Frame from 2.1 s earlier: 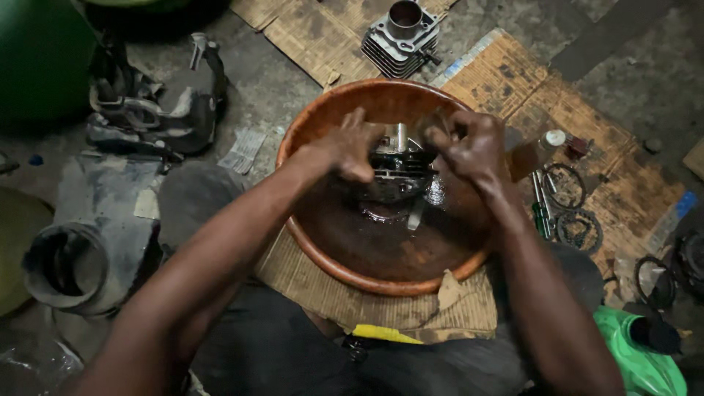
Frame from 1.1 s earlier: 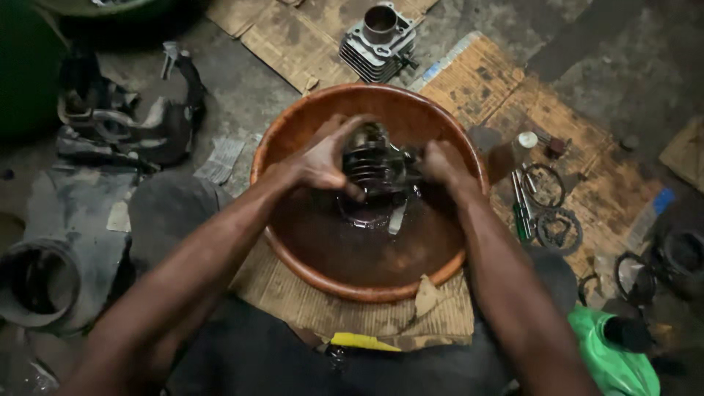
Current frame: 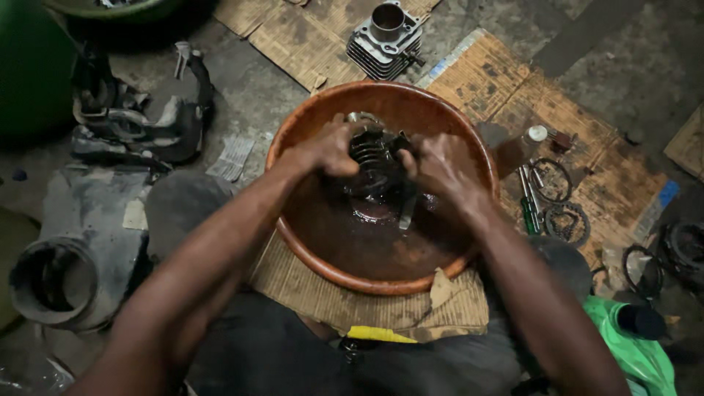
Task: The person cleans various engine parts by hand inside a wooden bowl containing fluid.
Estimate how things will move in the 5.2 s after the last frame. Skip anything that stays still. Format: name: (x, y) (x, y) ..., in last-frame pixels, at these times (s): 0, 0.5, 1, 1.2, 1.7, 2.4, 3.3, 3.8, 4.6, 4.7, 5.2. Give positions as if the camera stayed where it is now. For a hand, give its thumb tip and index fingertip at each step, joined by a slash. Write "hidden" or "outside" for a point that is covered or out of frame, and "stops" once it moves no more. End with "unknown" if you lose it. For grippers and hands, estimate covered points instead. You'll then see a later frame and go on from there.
dark finned engine cylinder head: (372, 156) (372, 160) (371, 173) (361, 177) (360, 179) (358, 168) (362, 168) (363, 170) (372, 167) (369, 167) (383, 164)
small dark scrubbing pad: (405, 147) (405, 152) (416, 153) (422, 172) (390, 148) (383, 158) (390, 154) (391, 153) (418, 146) (408, 159) (400, 119)
left hand: (353, 173)/(377, 125) (348, 172)/(372, 124) (330, 205)/(357, 157) (319, 211)/(356, 170) (319, 210)/(352, 174) (338, 203)/(350, 162) (352, 145)/(342, 136) (356, 134)/(333, 133) (353, 178)/(349, 159) (359, 185)/(344, 160) (389, 167)/(361, 139)
right hand: (402, 155)/(416, 151) (397, 156)/(405, 156) (412, 155)/(419, 155) (419, 179)/(430, 180) (386, 124)/(378, 138) (377, 174)/(365, 153) (380, 157)/(376, 152) (381, 151)/(390, 142) (406, 145)/(410, 143) (395, 152)/(399, 154) (396, 117)/(398, 115)

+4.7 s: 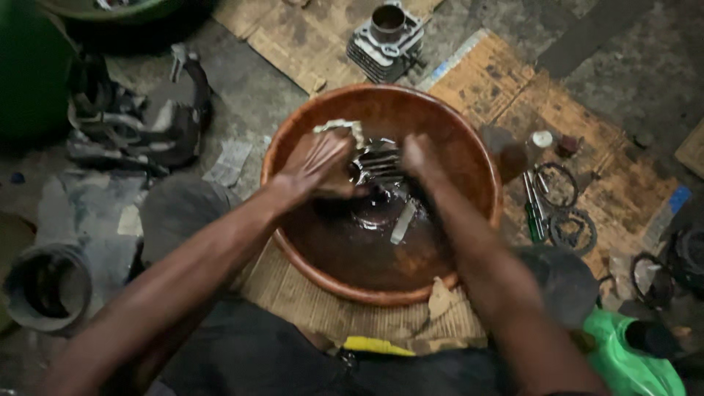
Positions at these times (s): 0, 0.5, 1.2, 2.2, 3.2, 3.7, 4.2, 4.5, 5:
dark finned engine cylinder head: (363, 167) (377, 164) (377, 162) (374, 162) (371, 170) (376, 169) (370, 175) (375, 167) (374, 177)
small dark scrubbing pad: (404, 157) (394, 118) (412, 152) (425, 134) (388, 133) (424, 151) (371, 148) (403, 137) (414, 150)
left hand: (352, 186)/(337, 161) (383, 168)/(354, 139) (386, 173)/(362, 127) (373, 175)/(354, 137) (367, 188)/(370, 148) (364, 183)/(359, 143) (349, 183)/(355, 145) (355, 189)/(361, 149) (370, 169)/(355, 152)
right hand: (390, 150)/(394, 153) (390, 116)/(392, 114) (403, 155)/(394, 136) (425, 122)/(425, 122) (385, 135)/(385, 134) (410, 150)/(404, 139) (365, 150)/(380, 142) (391, 136)/(386, 134) (386, 150)/(391, 159)

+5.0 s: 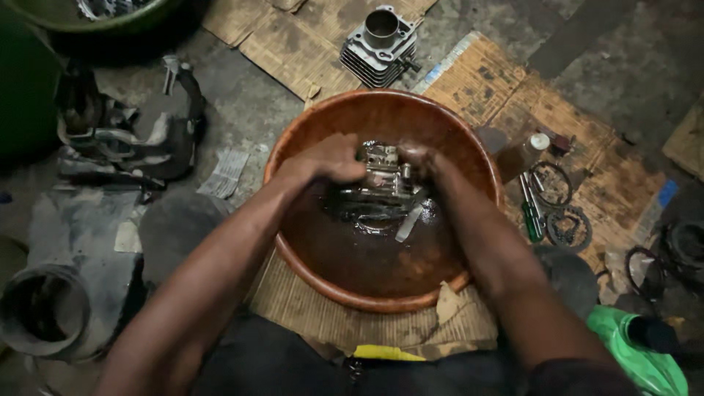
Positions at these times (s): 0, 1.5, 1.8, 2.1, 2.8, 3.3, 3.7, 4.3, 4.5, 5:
dark finned engine cylinder head: (374, 185) (366, 173) (365, 175) (363, 177) (363, 182) (373, 184) (361, 190) (362, 193) (363, 191) (358, 188)
small dark scrubbing pad: (411, 155) (405, 133) (401, 146) (391, 151) (396, 158) (423, 151) (391, 143) (388, 154) (393, 148) (391, 171)
left hand: (369, 177)/(354, 160) (346, 131)/(341, 162) (350, 124)/(341, 150) (349, 119)/(346, 144) (352, 120)/(349, 140) (385, 163)/(365, 162) (379, 168)/(371, 157) (374, 167)/(364, 127) (370, 169)/(371, 128) (359, 112)/(372, 122)
right hand: (384, 156)/(389, 164) (403, 137)/(406, 131) (371, 158)/(388, 149) (375, 157)/(393, 136) (385, 162)/(398, 149) (414, 147)/(423, 137) (383, 147)/(398, 139) (376, 149)/(383, 139) (383, 155)/(391, 152) (373, 175)/(389, 175)

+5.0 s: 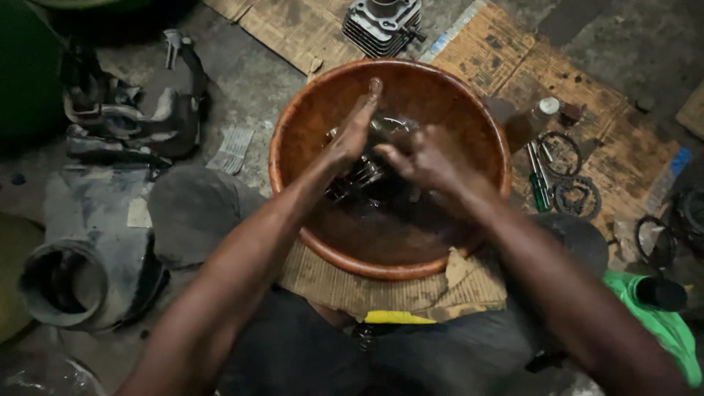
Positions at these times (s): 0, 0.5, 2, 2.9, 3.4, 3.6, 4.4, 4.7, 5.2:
dark finned engine cylinder head: (367, 163) (373, 159) (388, 160) (378, 150) (378, 147) (380, 144) (358, 153) stops
small dark scrubbing pad: (400, 145) (396, 158) (438, 117) (431, 122) (402, 113) (409, 105) (409, 140) (415, 117) (383, 114)
left hand: (369, 83)/(380, 96) (381, 80)/(386, 94) (386, 145)/(369, 132) (378, 164)/(377, 129) (388, 154)/(384, 123) (389, 152)/(383, 128) (339, 118)/(344, 125) (334, 119)/(336, 119) (335, 128)/(348, 120)
right hand: (382, 149)/(398, 150) (392, 158)/(394, 150) (432, 118)/(444, 112) (427, 120)/(441, 129) (399, 116)/(402, 96) (400, 114)/(398, 99) (407, 137)/(420, 142) (412, 116)/(416, 115) (370, 130)/(378, 107)

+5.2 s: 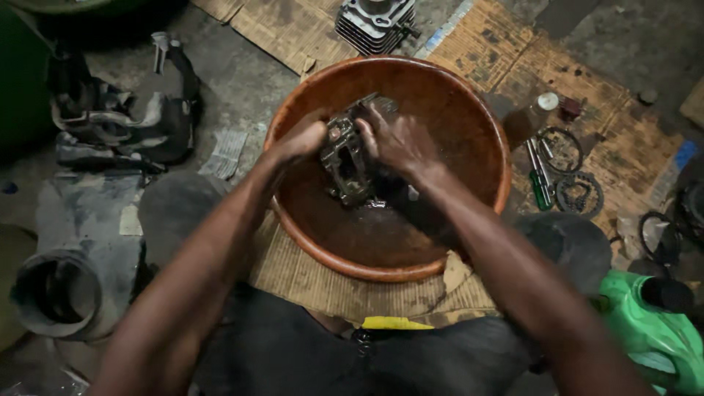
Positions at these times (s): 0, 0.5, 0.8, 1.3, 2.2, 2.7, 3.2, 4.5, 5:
dark finned engine cylinder head: (352, 154) (353, 152) (361, 154) (363, 146) (368, 148) (368, 148) (362, 142) (368, 147) (372, 149)
small dark scrubbing pad: (376, 114) (381, 119) (397, 142) (376, 166) (406, 127) (396, 106) (367, 140) (374, 190) (370, 201)
left hand: (329, 129)/(342, 121) (332, 134)/(344, 129) (337, 132)/(346, 115) (347, 117)/(334, 107) (355, 113)/(339, 111) (351, 112)/(338, 111) (352, 112)/(334, 112) (348, 113)/(348, 117) (340, 114)/(350, 116)
right hand: (363, 131)/(371, 107) (373, 132)/(380, 113) (386, 151)/(401, 126) (381, 173)/(383, 140) (394, 124)/(408, 109) (387, 105)/(394, 89) (365, 140)/(375, 114) (378, 203)/(371, 189) (387, 217)/(376, 201)

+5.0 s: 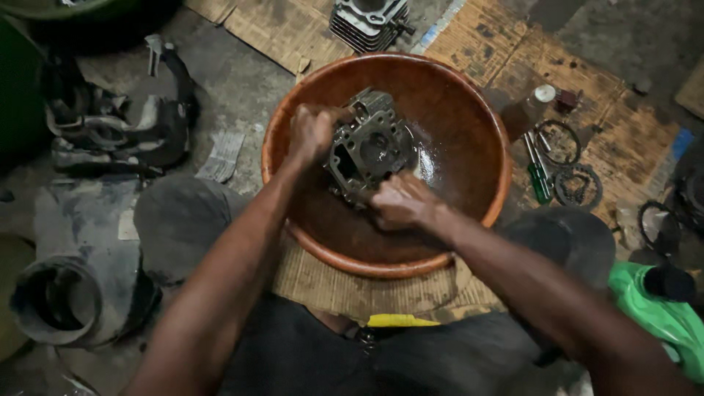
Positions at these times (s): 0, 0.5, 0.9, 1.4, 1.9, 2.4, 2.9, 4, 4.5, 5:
small dark scrubbing pad: (367, 198) (348, 198) (346, 195) (373, 187) (387, 180) (425, 109) (421, 127) (413, 141) (395, 172) (418, 140)
left hand: (336, 110)/(346, 112) (332, 112)/(344, 112) (334, 112)/(342, 112) (342, 109)/(341, 111) (339, 111)/(339, 112) (347, 108)/(336, 113) (355, 115)/(338, 111) (357, 112)/(329, 109) stops
right hand: (384, 213)/(373, 198) (379, 212)/(366, 194) (373, 208)/(369, 200) (390, 198)/(390, 190) (389, 181)/(395, 189) (421, 122)/(435, 128) (420, 133)/(429, 128) (405, 146)/(402, 156) (393, 171)/(394, 173) (416, 137)/(421, 144)

